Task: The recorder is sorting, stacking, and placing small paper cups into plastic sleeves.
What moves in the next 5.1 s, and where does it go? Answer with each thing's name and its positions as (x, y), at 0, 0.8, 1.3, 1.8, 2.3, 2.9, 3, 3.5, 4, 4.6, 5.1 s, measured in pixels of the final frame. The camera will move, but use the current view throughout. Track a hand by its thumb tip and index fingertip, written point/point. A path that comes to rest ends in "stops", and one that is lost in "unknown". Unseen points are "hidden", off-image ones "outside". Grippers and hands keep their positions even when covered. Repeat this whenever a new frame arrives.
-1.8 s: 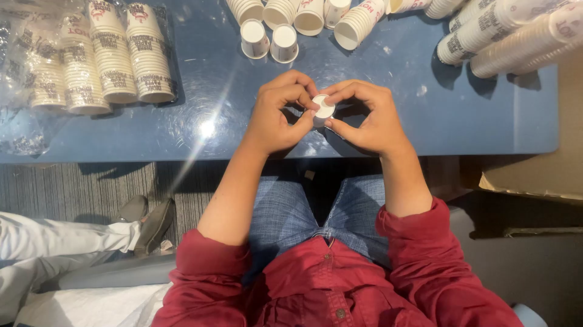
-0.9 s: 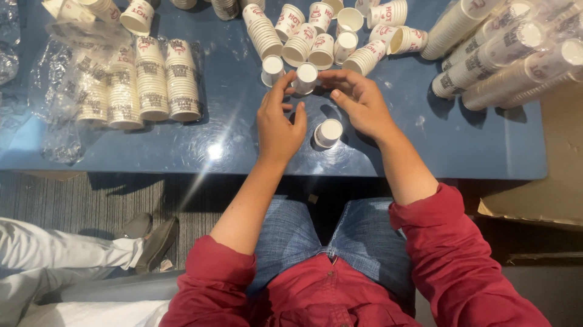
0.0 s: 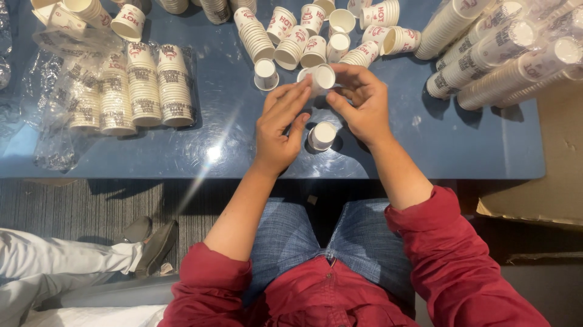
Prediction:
white paper cup with red print: (318, 80) (332, 126) (329, 136) (326, 141) (334, 129) (334, 131) (333, 132) (335, 133) (331, 137) (326, 135) (326, 135)
white paper cup with red print: (265, 74) (265, 74) (265, 74) (265, 74) (265, 74) (265, 74) (265, 74) (265, 74) (265, 74) (265, 74) (286, 81)
left hand: (309, 115)/(312, 87) (325, 137)/(324, 113) (322, 141)/(324, 129) (319, 147)/(318, 138) (329, 157)/(334, 104) (325, 156)/(336, 102) (326, 157)/(337, 103) (324, 138)/(331, 125) (322, 141)/(324, 133) (288, 106)/(246, 71) (282, 99)/(261, 71)
right hand: (328, 94)/(333, 68) (336, 139)/(348, 109) (334, 146)/(341, 128) (331, 150)/(337, 134) (341, 139)/(350, 122) (340, 140)/(346, 125) (339, 142)/(345, 125) (340, 144)/(347, 128) (337, 148)/(344, 137) (344, 94)/(326, 85) (314, 96)/(302, 71)

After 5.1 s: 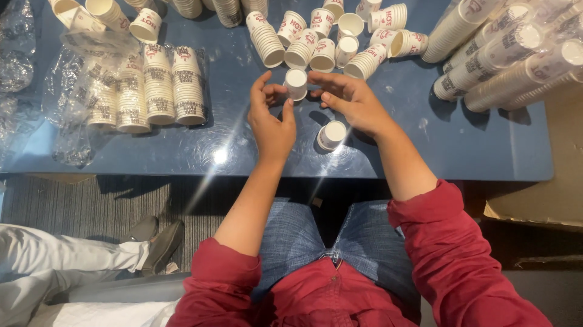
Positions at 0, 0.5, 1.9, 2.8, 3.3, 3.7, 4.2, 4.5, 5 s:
white paper cup with red print: (295, 84) (329, 92) (338, 139) (334, 144) (330, 134) stops
white paper cup with red print: (323, 55) (323, 55) (323, 55) (323, 55) (323, 55) (323, 55) (329, 65) (340, 74) (373, 58)
left hand: (291, 101)/(271, 73) (319, 117)/(313, 100) (328, 141)/(332, 130) (328, 147)/(326, 143) (311, 104)/(311, 96) (318, 73)/(321, 57) (313, 71)/(314, 71) (322, 76)/(317, 77) (314, 85)/(312, 83)
right hand: (322, 99)/(310, 74) (337, 102)/(339, 75) (342, 149)/(348, 126) (340, 156)/(342, 135) (364, 106)/(358, 95) (337, 83)/(339, 69) (335, 78)/(347, 49) (332, 83)/(343, 54) (365, 64)/(384, 37)

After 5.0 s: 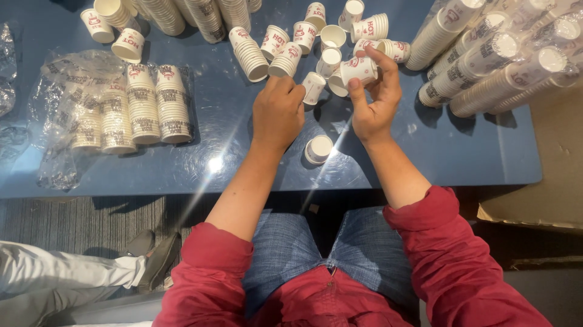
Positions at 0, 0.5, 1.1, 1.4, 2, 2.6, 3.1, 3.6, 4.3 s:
white paper cup with red print: (359, 72) (347, 78) (338, 90) (334, 104) (330, 136) (329, 148) (327, 150) (324, 150) (324, 132)
left hand: (301, 100)/(300, 99) (299, 104)/(305, 94) (320, 113)/(318, 90) (326, 128)/(320, 112) (322, 147)/(319, 128) (322, 154)/(322, 140) (319, 155)/(320, 142) (317, 158)/(315, 147) (324, 163)/(319, 116)
right hand: (351, 79)/(368, 51) (347, 85)/(350, 57) (340, 103)/(347, 72) (341, 113)/(346, 77) (339, 145)/(344, 128) (330, 161)/(337, 137) (329, 161)/(333, 143) (328, 164)/(331, 145) (333, 151)/(334, 120)

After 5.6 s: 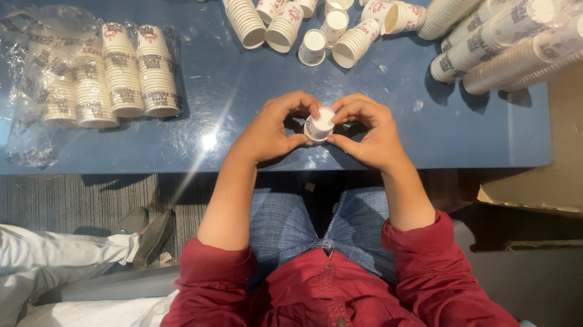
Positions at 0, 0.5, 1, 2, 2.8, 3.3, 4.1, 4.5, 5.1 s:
white paper cup with red print: (312, 47) (312, 47) (311, 56) (322, 114) (317, 126) (318, 126) (321, 112) stops
stack of red-printed paper cups: (355, 43) (355, 43) (355, 43) (355, 43) (355, 43) (355, 43) (349, 45) (337, 47) (349, 45)
white paper cup with red print: hidden hidden hidden hidden hidden hidden (353, 33) (338, 33) (352, 38)
left hand: (318, 144)/(315, 116) (296, 85)/(288, 52) (300, 66)/(300, 43) (313, 124)/(313, 101) (310, 135)/(313, 118) (309, 136)/(312, 117) (334, 61)/(330, 35) (334, 65)/(326, 41) (336, 61)/(335, 37)
right hand: (328, 139)/(335, 120) (343, 101)/(346, 70) (320, 78)/(326, 44) (329, 126)/(338, 102) (324, 137)/(327, 122) (324, 140)/(327, 116) (340, 62)/(350, 40) (341, 63)/(343, 50) (342, 57)/(361, 25)

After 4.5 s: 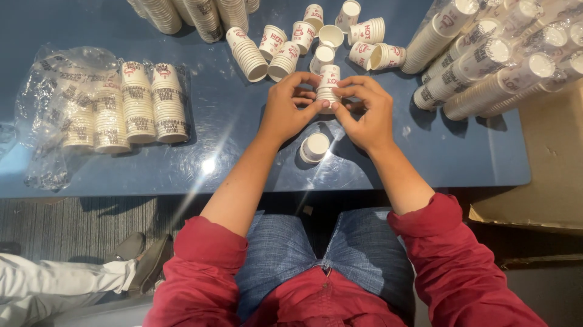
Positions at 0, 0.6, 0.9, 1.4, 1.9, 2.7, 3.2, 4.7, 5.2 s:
white paper cup with red print: (330, 76) (342, 80) (346, 76) (363, 75) (336, 115) (324, 142) (323, 150) (318, 145) (318, 145)
left hand: (327, 103)/(319, 82) (328, 100)/(327, 81) (329, 94)/(333, 73) (318, 88)/(321, 65) (325, 137)/(321, 112) (314, 149)/(314, 126) (311, 156)/(315, 137) (326, 107)/(321, 73) (335, 102)/(324, 78)
right hand: (333, 102)/(335, 91) (334, 97)/(350, 69) (341, 88)/(356, 65) (355, 88)/(383, 62) (336, 132)/(350, 108) (331, 154)/(340, 132) (328, 157)/(334, 142) (331, 90)/(344, 58) (331, 95)/(342, 67)

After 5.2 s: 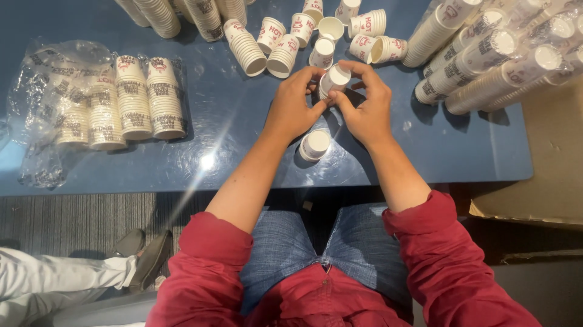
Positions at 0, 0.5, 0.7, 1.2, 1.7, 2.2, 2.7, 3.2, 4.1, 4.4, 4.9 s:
stack of red-printed paper cups: (331, 89) (338, 75) (338, 80) (338, 80) (338, 80) (338, 80) (338, 80) (338, 80) (333, 85) stops
white paper cup with red print: (336, 80) (364, 72) (358, 82) (338, 106) (328, 117) (324, 149) (320, 151) (317, 140) stops
white paper cup with red print: hidden (341, 68) (342, 74) (342, 74) (342, 74) (342, 74) (342, 74) (342, 74) (335, 79) (345, 69) (341, 70)
left hand: (335, 99)/(324, 75) (327, 93)/(327, 79) (315, 83)/(314, 74) (323, 130)/(320, 109) (324, 142)/(310, 119) (311, 157)/(316, 140) (309, 161)/(311, 145) (304, 155)/(307, 130) (334, 100)/(326, 74) (328, 97)/(317, 77) (335, 96)/(330, 63)
right hand: (331, 92)/(342, 64) (357, 84)/(382, 57) (359, 97)/(379, 61) (344, 119)/(351, 85) (336, 132)/(346, 106) (325, 160)/(330, 145) (324, 160)/(326, 146) (349, 136)/(348, 113) (331, 91)/(338, 65) (339, 80)/(354, 53) (335, 83)/(348, 56)

